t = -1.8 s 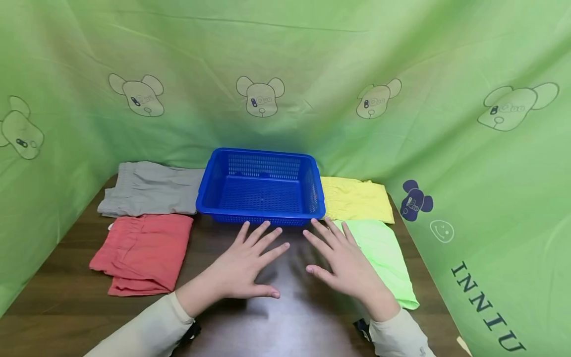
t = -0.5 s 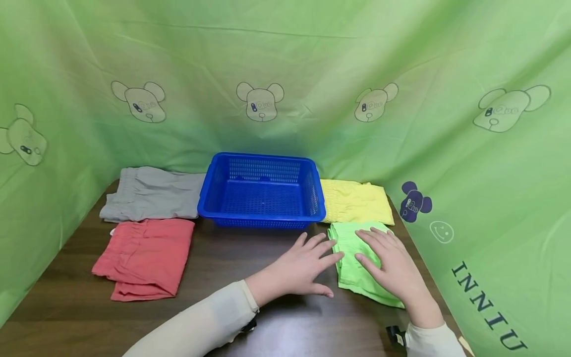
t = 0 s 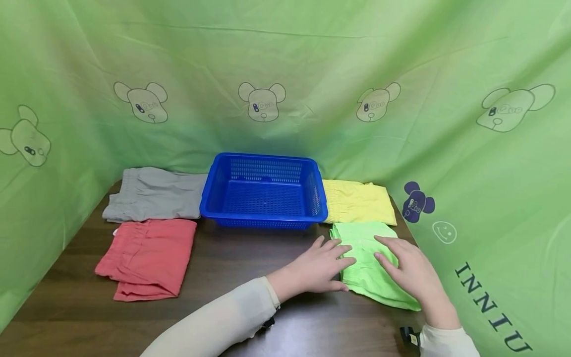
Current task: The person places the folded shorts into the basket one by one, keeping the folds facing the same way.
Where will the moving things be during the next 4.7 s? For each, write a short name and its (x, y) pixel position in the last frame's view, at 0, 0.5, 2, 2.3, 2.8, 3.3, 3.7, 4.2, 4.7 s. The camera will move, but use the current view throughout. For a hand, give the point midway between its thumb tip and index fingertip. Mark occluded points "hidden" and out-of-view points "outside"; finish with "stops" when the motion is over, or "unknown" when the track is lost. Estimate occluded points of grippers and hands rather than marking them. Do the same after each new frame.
folded neon green shorts: (371, 263) (371, 263) (370, 264) (369, 264) (364, 266) (360, 267) (356, 269) (350, 272) (342, 274)
left hand: (359, 277) (371, 272) (370, 274) (369, 275) (363, 276) (358, 279) (352, 280) (346, 282) (338, 283)
right hand: (383, 248) (395, 247) (393, 262) (391, 264) (386, 266) (381, 268) (376, 270) (370, 270) (363, 272)

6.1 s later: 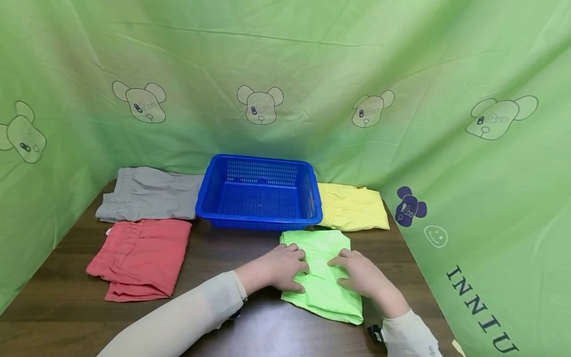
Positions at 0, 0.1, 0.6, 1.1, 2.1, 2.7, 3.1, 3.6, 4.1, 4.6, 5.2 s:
folded neon green shorts: (319, 274) (318, 274) (312, 274) (304, 274) (291, 274) (284, 274) (277, 273) (270, 272) (266, 273) (261, 273) (259, 273)
left hand: (313, 286) (311, 286) (304, 286) (297, 287) (282, 287) (275, 287) unknown
right hand: (341, 275) (339, 275) (333, 275) (325, 275) (312, 275) (305, 275) (299, 275) (293, 274) (289, 274) stops

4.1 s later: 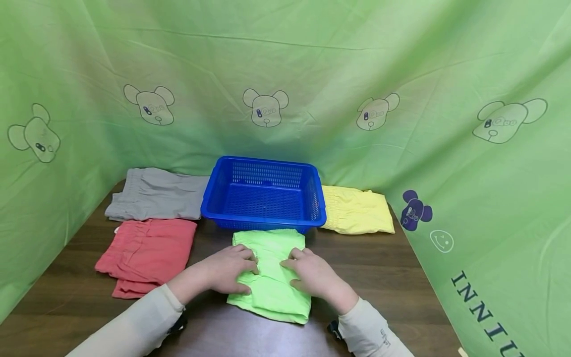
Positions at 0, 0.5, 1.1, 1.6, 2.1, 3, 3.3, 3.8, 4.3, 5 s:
left hand: (259, 286) (252, 285) (251, 283) (251, 283) (250, 283) (247, 265) (244, 259) (236, 258) stops
right hand: (291, 275) (287, 276) (287, 276) (287, 276) (288, 275) (294, 265) (299, 263) (305, 269) (302, 271) (299, 269)

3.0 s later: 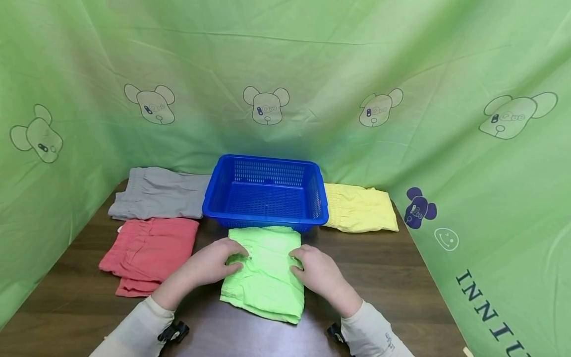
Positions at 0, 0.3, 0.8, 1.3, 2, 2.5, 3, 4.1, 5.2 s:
left hand: (249, 264) (245, 258) (237, 257) (236, 260) (239, 258) (240, 257) (244, 256) (245, 253) (247, 252)
right hand: (296, 264) (300, 262) (307, 268) (304, 270) (300, 268) (299, 266) (298, 265) (298, 263) (298, 260)

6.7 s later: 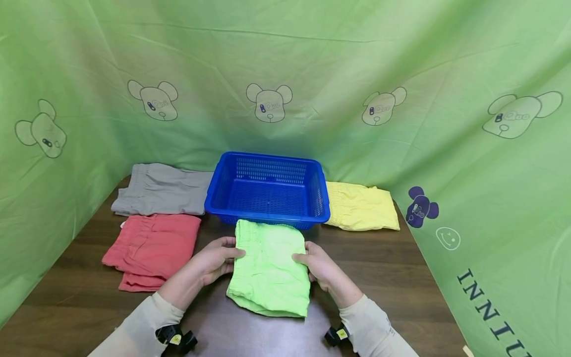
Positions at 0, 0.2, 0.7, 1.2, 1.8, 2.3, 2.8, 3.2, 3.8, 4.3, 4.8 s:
folded neon green shorts: (270, 267) (270, 267) (270, 268) (270, 269) (269, 268) (267, 261) (272, 245) (272, 231) (268, 212) (270, 198) (273, 189)
left hand: (247, 248) (247, 250) (246, 250) (244, 248) (243, 247) (239, 235) (242, 221) (241, 208) (240, 191) (243, 178) (246, 169)
right hand: (299, 255) (299, 255) (301, 255) (302, 255) (304, 256) (305, 246) (311, 230) (311, 218) (307, 200) (307, 187) (308, 177)

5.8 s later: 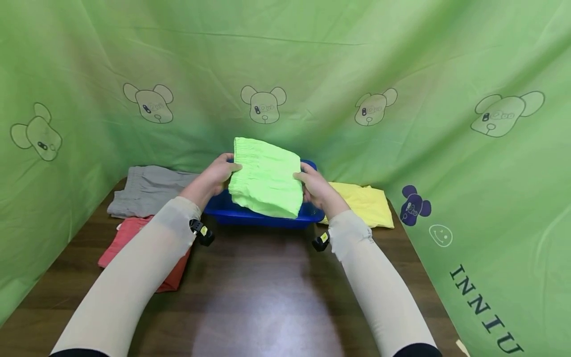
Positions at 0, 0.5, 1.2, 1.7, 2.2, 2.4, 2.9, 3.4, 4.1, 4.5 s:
folded neon green shorts: (266, 178) (265, 178) (266, 181) (264, 183) (264, 186) (264, 185) (265, 188) (263, 190) stops
left hand: (243, 159) (242, 159) (243, 164) (244, 167) (243, 171) (244, 173) (244, 177) (241, 180) (238, 183) (235, 183)
right hand: (297, 167) (296, 167) (295, 170) (296, 174) (295, 179) (295, 181) (295, 184) (293, 187) (294, 193) (293, 197)

